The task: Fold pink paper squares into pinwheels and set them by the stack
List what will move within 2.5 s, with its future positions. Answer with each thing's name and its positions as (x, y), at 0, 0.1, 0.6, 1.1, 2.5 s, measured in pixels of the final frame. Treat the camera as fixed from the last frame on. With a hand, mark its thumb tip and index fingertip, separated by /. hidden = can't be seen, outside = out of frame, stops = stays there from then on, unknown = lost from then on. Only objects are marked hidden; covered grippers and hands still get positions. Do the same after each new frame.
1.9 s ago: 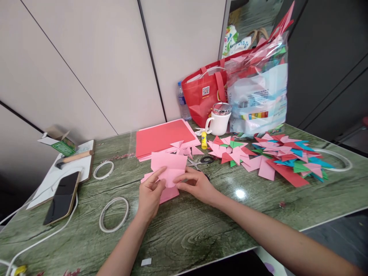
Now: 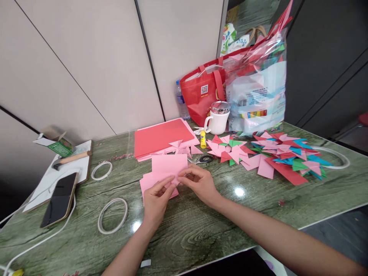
right hand: (179, 179)/(179, 178) (179, 179)/(179, 178) (178, 181)/(178, 180) (180, 176)/(184, 165) (178, 185)/(179, 167)

